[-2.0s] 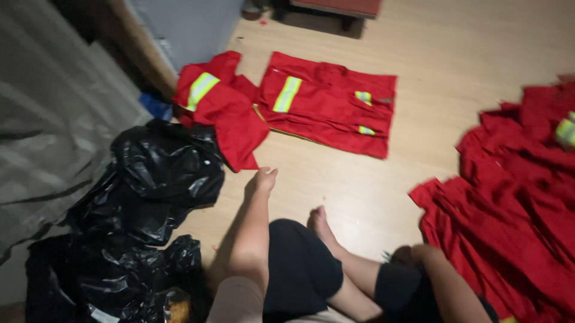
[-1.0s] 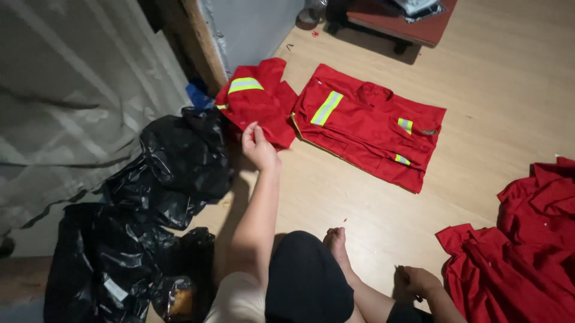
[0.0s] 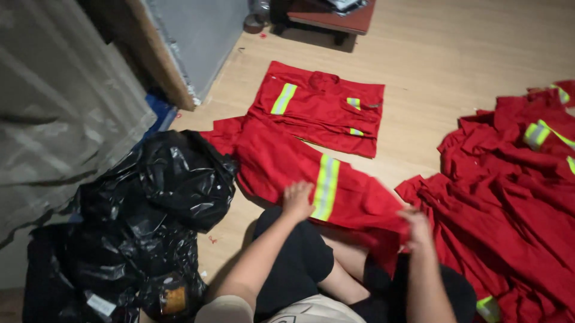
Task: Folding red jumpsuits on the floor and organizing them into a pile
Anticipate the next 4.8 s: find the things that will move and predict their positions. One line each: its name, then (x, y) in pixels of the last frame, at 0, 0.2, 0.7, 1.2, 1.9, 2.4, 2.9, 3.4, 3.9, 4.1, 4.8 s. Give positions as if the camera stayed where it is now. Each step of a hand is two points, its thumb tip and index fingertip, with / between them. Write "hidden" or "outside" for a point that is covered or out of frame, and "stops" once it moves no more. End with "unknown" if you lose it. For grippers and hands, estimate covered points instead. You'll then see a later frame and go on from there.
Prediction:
red jumpsuit with reflective stripes: (301, 175) (330, 184) (353, 192) (355, 197) (351, 191) (339, 189) (342, 190) (346, 190) (335, 192) (336, 193) (345, 189)
small black thread snips: (459, 229) (482, 229) hidden hidden hidden hidden hidden (344, 182) (356, 193) (360, 196) (380, 204)
left hand: (314, 207)/(311, 185) (320, 213)/(316, 183) (315, 203)/(317, 200) (325, 215)/(322, 214) (349, 219)/(352, 216) (306, 159)/(299, 149) (319, 162)/(317, 167) (320, 161)/(322, 180) (258, 167)/(258, 165) (292, 183)/(288, 156) (378, 240)/(388, 209)
right hand: (397, 210)/(400, 209) (454, 220)/(458, 212) (511, 256)/(513, 251) (494, 254)/(510, 245) (361, 232)/(374, 211) (379, 218)/(387, 213) (373, 202)/(367, 189) (334, 181)/(333, 190) (347, 192)/(346, 199) (346, 192)/(344, 197) (357, 219)/(361, 203)

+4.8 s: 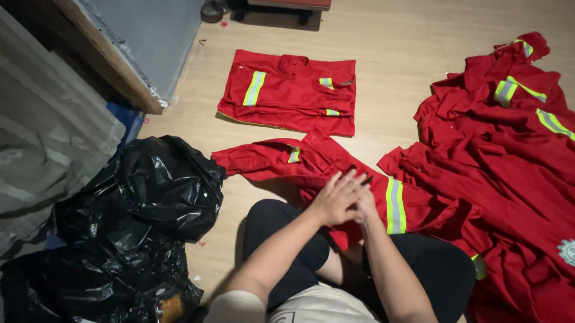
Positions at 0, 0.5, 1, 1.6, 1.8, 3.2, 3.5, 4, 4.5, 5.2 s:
red jumpsuit with reflective stripes: (328, 172) (355, 191) (361, 194) (358, 193) (361, 192) (353, 189) (353, 185) stops
small black thread snips: (366, 181) (466, 183) (451, 194) (447, 196) (435, 197) (368, 207) (364, 209) (353, 213) (357, 201) (352, 203)
left hand: (366, 218)/(372, 186) (300, 181)/(301, 178) (291, 177)/(292, 175) (369, 188)/(368, 178) (368, 208)/(366, 204) (341, 198)/(347, 185) (343, 204)/(350, 192) (349, 208)/(352, 205) (334, 188)/(334, 187) (343, 195)/(343, 193)
right hand: (345, 200)/(347, 183) (445, 176)/(447, 181) (443, 189)/(446, 196) (437, 190)/(438, 197) (428, 190)/(429, 197) (356, 204)/(359, 199) (352, 204)/(352, 202) (346, 210)/(348, 207) (355, 206)/(359, 194) (351, 208)/(356, 200)

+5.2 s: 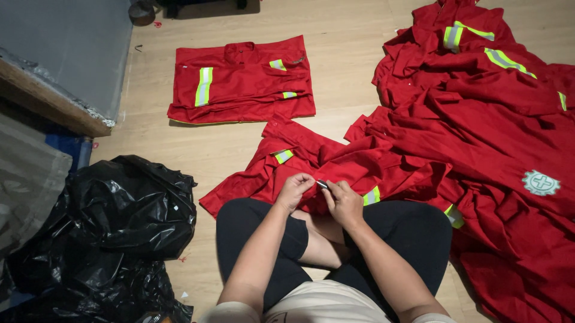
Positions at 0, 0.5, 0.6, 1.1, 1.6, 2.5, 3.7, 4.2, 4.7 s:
red jumpsuit with reflective stripes: (322, 167) (319, 168) (319, 168) (321, 168) (336, 169) (319, 154) (287, 159) stops
small black thread snips: (323, 186) (349, 169) (349, 176) (351, 174) (397, 147) (342, 180) (342, 177) (344, 175) (357, 162)
left hand: (314, 180)/(314, 178) (254, 165)/(254, 164) (275, 160)/(257, 158) (301, 184)/(301, 179) (313, 187)/(306, 192) (297, 167)/(293, 176) (335, 192)/(331, 176) (265, 167)/(262, 166) (221, 171)/(232, 175)
right hand: (323, 191)/(327, 183) (352, 172)/(348, 169) (336, 177)/(342, 170) (337, 171)/(342, 175) (387, 146)/(388, 152) (330, 188)/(334, 168) (328, 186)/(330, 180) (328, 187)/(331, 180) (343, 169)/(345, 163)

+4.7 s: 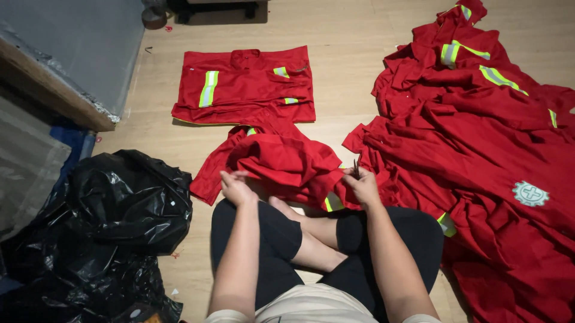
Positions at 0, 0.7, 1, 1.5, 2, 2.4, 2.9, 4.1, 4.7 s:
small black thread snips: (356, 170) (356, 172) (341, 179) (328, 184) (329, 185) (326, 194) (321, 195) hidden (338, 174)
left hand: (222, 171)/(233, 175) (298, 161)/(291, 155) (307, 174)/(306, 178) (304, 176)/(306, 179) (303, 183)/(295, 170) (314, 200)/(314, 192) (294, 186)/(296, 187) (257, 176)/(265, 177) (286, 171)/(290, 178)
right hand: (341, 176)/(344, 170) (347, 177)/(347, 173) (336, 177)/(334, 171) (314, 183)/(317, 187) (314, 187)/(315, 189) (315, 191)/(316, 191) (313, 193)/(314, 186) (331, 186)/(329, 175) (329, 178)/(327, 183)

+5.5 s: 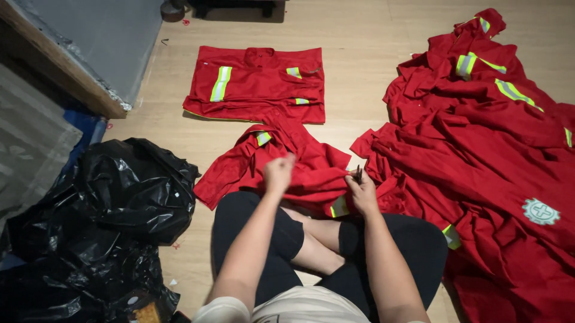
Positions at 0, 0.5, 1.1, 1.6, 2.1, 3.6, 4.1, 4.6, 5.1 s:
red jumpsuit with reflective stripes: (296, 168) (296, 166) (298, 168) (296, 165) (297, 168) (345, 173) (356, 177) stops
small black thread snips: (358, 175) (361, 174) (366, 171) (362, 175) (341, 191) (449, 165) (462, 172) stops
left hand: (293, 160)/(291, 164) (325, 189)/(319, 170) (261, 158)/(270, 159) (316, 182)/(314, 172) (308, 179)/(310, 168) (289, 177)/(294, 169) (286, 162)/(290, 162) (245, 159)/(251, 157) (291, 177)/(291, 173)
right hand: (348, 176)/(349, 174) (348, 174)/(350, 173) (354, 171)/(357, 171) (351, 174)/(352, 173) (338, 185)/(334, 182) (430, 159)/(437, 158) (445, 168)/(449, 169) stops

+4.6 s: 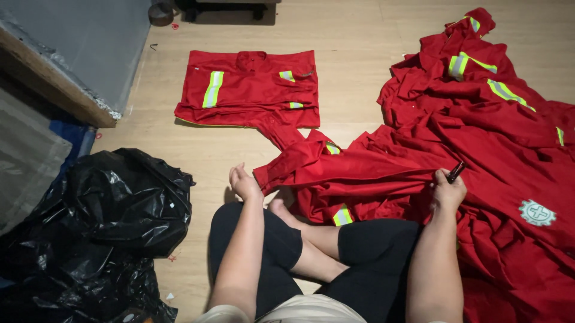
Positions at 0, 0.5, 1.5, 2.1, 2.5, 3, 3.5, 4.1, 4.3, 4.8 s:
small black thread snips: (456, 171) (454, 171) (459, 174) (459, 175) (461, 174) (389, 185) (316, 196) stops
left hand: (238, 165)/(244, 163) (285, 182)/(285, 178) (269, 173)/(275, 174) (289, 189)/(291, 179) (285, 185)/(282, 185) (306, 185)/(304, 189) stops
right hand: (436, 170)/(442, 170) (435, 170)/(441, 170) (442, 173)/(447, 171) (443, 175)/(447, 172) (443, 174)/(448, 171) (396, 169)/(396, 158) (322, 198)/(314, 194) (314, 200)/(310, 195) (317, 197)/(312, 196) (317, 198)/(314, 200)

